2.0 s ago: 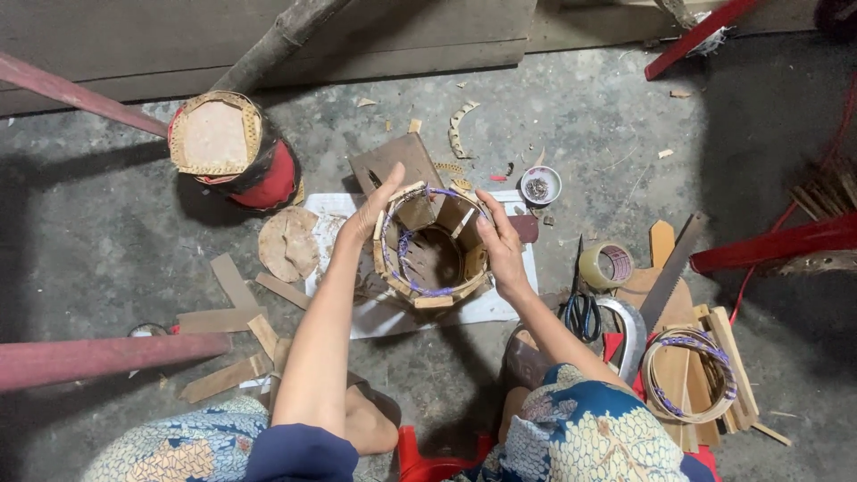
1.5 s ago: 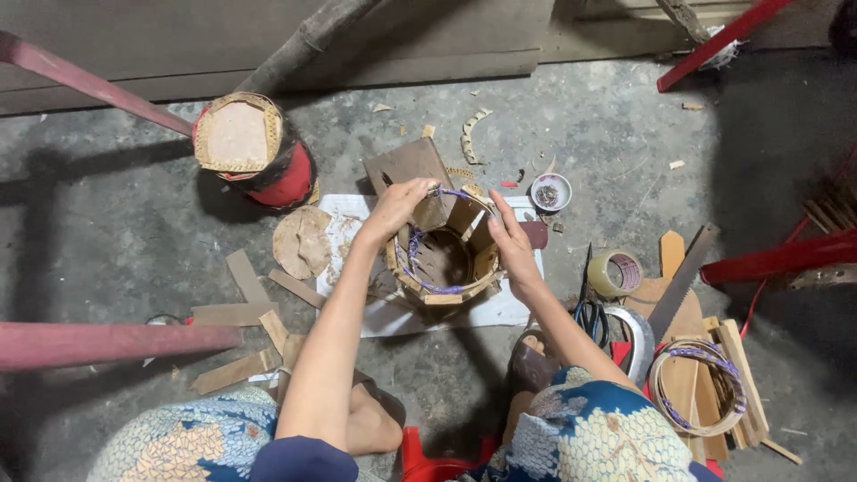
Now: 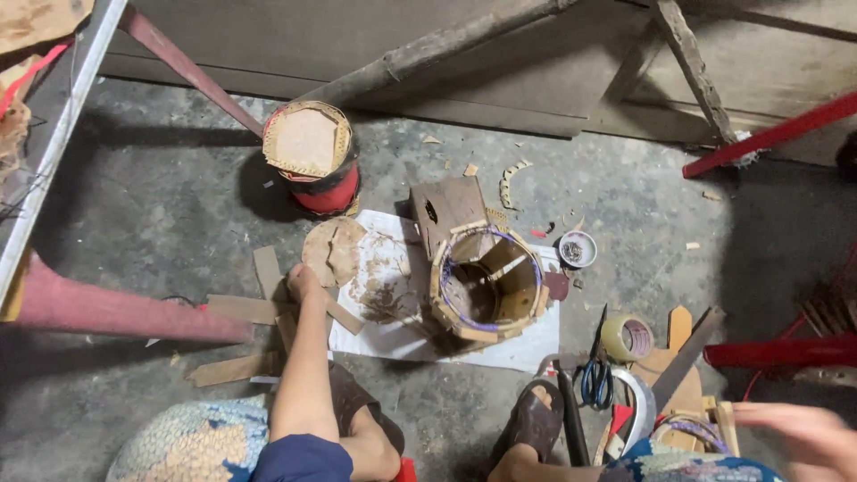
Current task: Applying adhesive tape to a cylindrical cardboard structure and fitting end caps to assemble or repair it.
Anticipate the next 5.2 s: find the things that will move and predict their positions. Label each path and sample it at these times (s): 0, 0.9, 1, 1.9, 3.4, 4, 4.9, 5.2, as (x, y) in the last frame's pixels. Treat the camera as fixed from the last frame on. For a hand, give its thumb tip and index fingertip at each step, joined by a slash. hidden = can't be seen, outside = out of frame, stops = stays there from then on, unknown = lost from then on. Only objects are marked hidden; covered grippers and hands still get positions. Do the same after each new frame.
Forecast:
round cracked tan end cap: (333, 250) (362, 240) (347, 226) (495, 260) (487, 276) (490, 277) (568, 307) (644, 329)
left hand: (307, 271)/(305, 262) (327, 247)/(330, 245) (322, 233)/(319, 235) (432, 271)/(419, 270) (431, 283)/(430, 267) (482, 235)/(484, 220) (562, 257)/(554, 253) (627, 280)/(612, 280)
right hand: (765, 419)/(731, 418) (649, 395)/(631, 356) (647, 401)/(632, 361) (548, 293)/(539, 274) (529, 292)/(537, 263) (528, 285)/(539, 254) (608, 313)/(603, 285) (665, 340)/(666, 324)

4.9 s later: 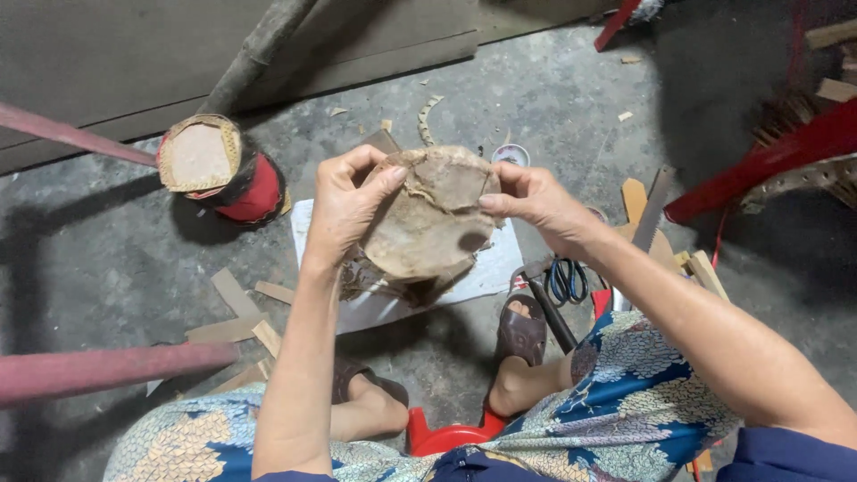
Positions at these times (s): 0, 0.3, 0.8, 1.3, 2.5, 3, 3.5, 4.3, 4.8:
wooden slat cylinder with purple rings: (404, 249) (404, 249) (404, 249) (404, 249) (404, 249) (404, 249) (404, 249) (417, 205) (560, 175)
round cracked tan end cap: (430, 212) (509, 203) (587, 225) (519, 267) (464, 253) (203, 328) (292, 224) (334, 182) (486, 133)
roll of clear yellowish tape: (582, 226) (582, 226) (582, 226) (582, 226) (678, 182) (591, 178) (499, 174) (495, 164) (645, 171)
left hand: (410, 167)/(402, 166) (478, 163)/(469, 170) (544, 231)/(540, 230) (493, 276)/(491, 278) (416, 292)/(407, 308) (168, 400)/(173, 414) (290, 260)/(298, 251) (338, 227)/(335, 227) (477, 159)/(472, 155)
right hand: (472, 202)/(467, 178) (541, 206)/(542, 191) (605, 230)/(607, 224) (601, 244)/(602, 235) (698, 200)/(702, 208) unknown

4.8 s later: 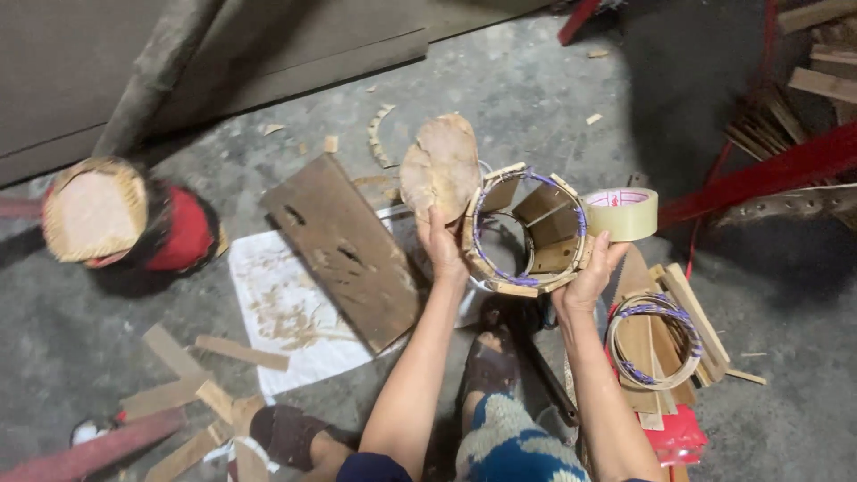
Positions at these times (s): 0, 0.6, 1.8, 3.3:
wooden slat cylinder with purple rings: (526, 232) (573, 191) (543, 216) (543, 216)
round cracked tan end cap: (441, 167) (496, 142) (372, 276) (341, 316)
roll of clear yellowish tape: (620, 214) (650, 189) (544, 246) (420, 319)
left hand: (433, 201)/(428, 192) (484, 172)/(474, 167) (343, 290)/(332, 291) (406, 331)/(407, 334)
right hand: (610, 228)/(638, 219) (640, 199)/(668, 198) (557, 278)/(559, 256) (443, 336)/(434, 304)

